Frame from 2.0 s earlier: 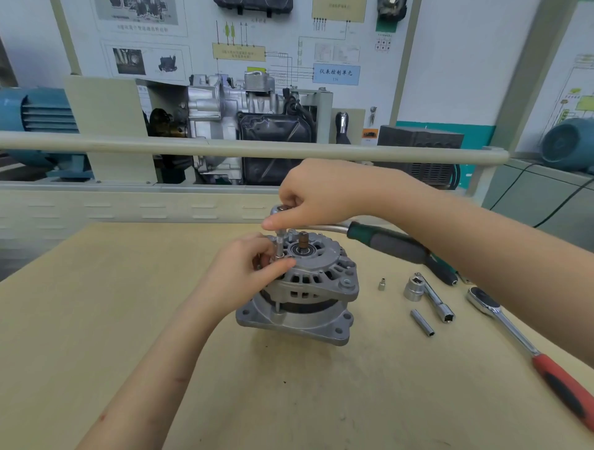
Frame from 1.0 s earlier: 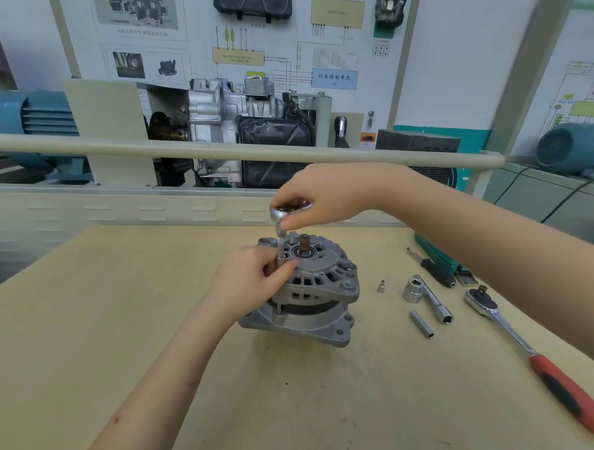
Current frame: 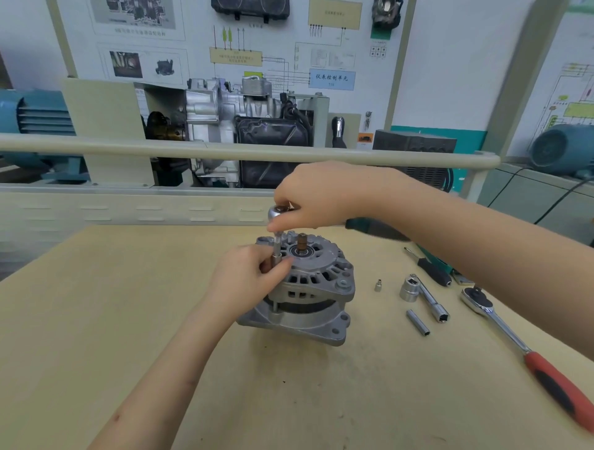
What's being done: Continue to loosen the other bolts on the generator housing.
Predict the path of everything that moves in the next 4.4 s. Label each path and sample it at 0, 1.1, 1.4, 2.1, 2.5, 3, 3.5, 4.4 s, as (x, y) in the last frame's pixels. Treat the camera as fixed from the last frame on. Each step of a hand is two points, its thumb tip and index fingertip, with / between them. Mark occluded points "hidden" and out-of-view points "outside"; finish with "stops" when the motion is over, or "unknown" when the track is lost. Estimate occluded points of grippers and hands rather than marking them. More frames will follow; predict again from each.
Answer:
green-handled ratchet wrench with socket: (329, 220) (338, 223) (300, 205) (297, 204) (313, 212) (342, 231) (307, 209) (325, 215)
right hand: (262, 223)/(298, 216) (262, 226)/(299, 212) (280, 222)/(280, 216) (275, 221)/(268, 217) (267, 220)/(278, 213) (257, 225)/(301, 210) (269, 225)/(279, 215) (267, 221)/(293, 218)

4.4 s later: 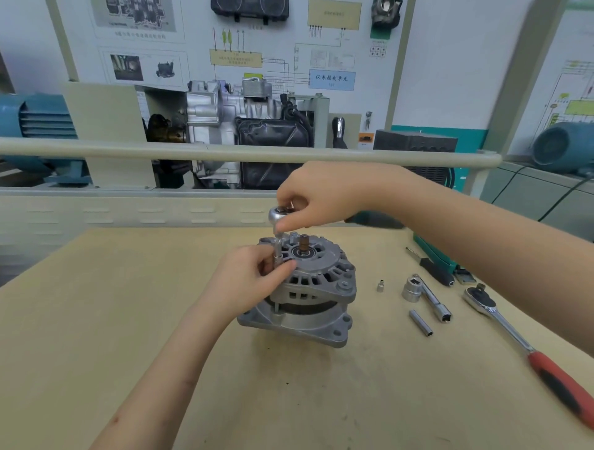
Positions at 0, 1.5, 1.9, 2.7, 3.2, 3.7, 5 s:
green-handled ratchet wrench with socket: (327, 216) (298, 208) stops
right hand: (269, 223)/(295, 219) (271, 224)/(278, 214) (276, 223)/(273, 217) (270, 222)/(277, 214) (274, 223)/(267, 219) stops

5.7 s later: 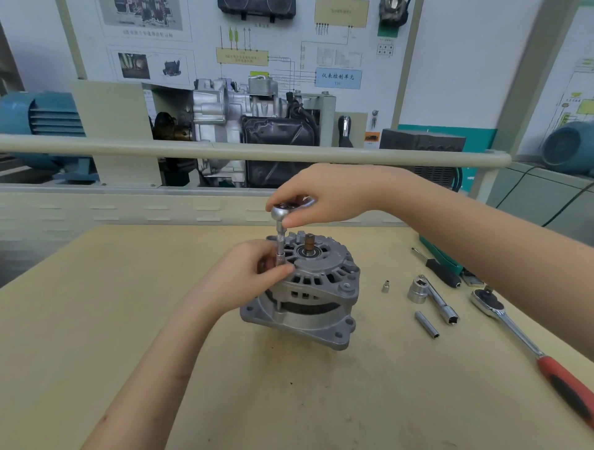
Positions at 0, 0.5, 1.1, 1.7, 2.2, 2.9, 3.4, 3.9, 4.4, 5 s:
green-handled ratchet wrench with socket: (299, 204) (301, 207) (301, 209) (301, 208) (314, 212) (299, 205) (300, 207) (317, 212) (331, 217) (322, 212)
right hand: (277, 221)/(275, 222) (271, 220)/(285, 217) (273, 218)/(275, 213) (273, 219)/(272, 215) (273, 221)/(284, 214) (272, 222)/(272, 216) (270, 223)/(273, 215) (264, 221)/(282, 212) (259, 221)/(285, 213) (258, 221)/(245, 194)

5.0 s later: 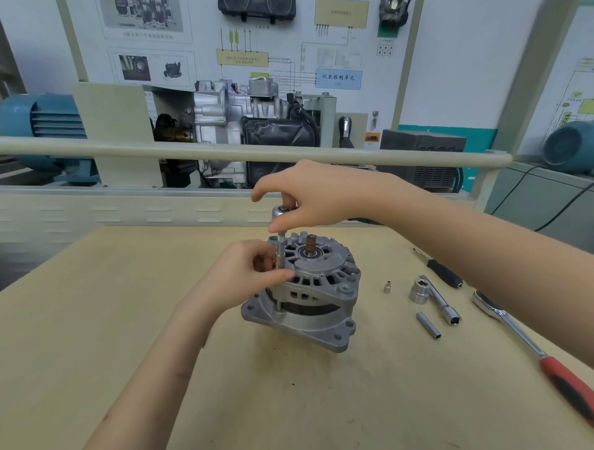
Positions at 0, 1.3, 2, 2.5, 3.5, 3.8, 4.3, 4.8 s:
green-handled ratchet wrench with socket: (323, 213) (296, 209) (301, 208) (302, 209) (307, 209) (327, 216) (311, 211) (299, 209)
right hand: (260, 223)/(247, 196) (271, 218)/(266, 212) (270, 219)/(279, 211) (275, 219)/(273, 211) (271, 218)/(277, 210) (266, 219)/(290, 211) (269, 218)/(283, 211) (271, 219)/(274, 209)

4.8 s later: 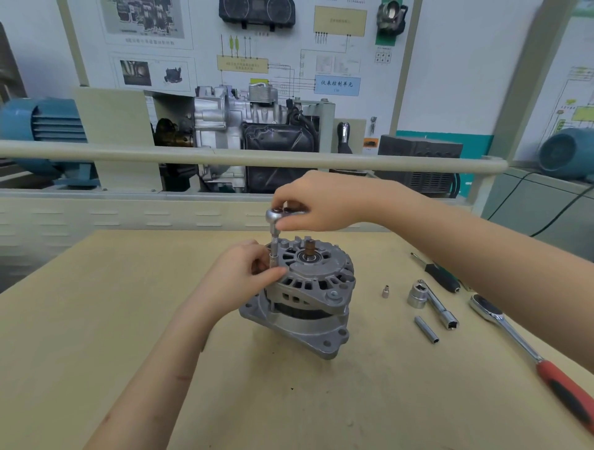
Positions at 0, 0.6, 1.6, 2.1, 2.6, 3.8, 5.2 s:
green-handled ratchet wrench with socket: (299, 213) (298, 212) (295, 213) (319, 217) (309, 214) (330, 227) (292, 212)
right hand: (271, 223)/(273, 214) (270, 223)/(273, 214) (271, 222)/(267, 215) (267, 222)/(283, 215) (265, 219)/(273, 209) (256, 221)/(287, 213) (263, 221)/(264, 213)

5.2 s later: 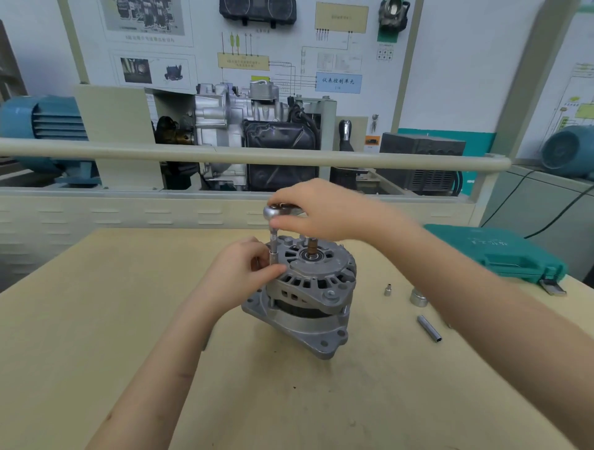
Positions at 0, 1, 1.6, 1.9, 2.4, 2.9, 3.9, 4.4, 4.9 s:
green-handled ratchet wrench with socket: (295, 210) (324, 216) (323, 215) (344, 222) (331, 213) (324, 210) (308, 211) stops
left hand: (285, 263)/(267, 271) (293, 271)/(273, 274) (301, 275)/(294, 277) (299, 275)/(286, 276) (301, 280)/(286, 284) stops
right hand: (265, 219)/(267, 211) (296, 221)/(280, 211) (311, 213)/(292, 214) (310, 220)/(307, 213) (315, 209)/(298, 211) (312, 205)/(291, 212) (309, 200)/(282, 216) (311, 201)/(282, 213) (311, 200)/(283, 211)

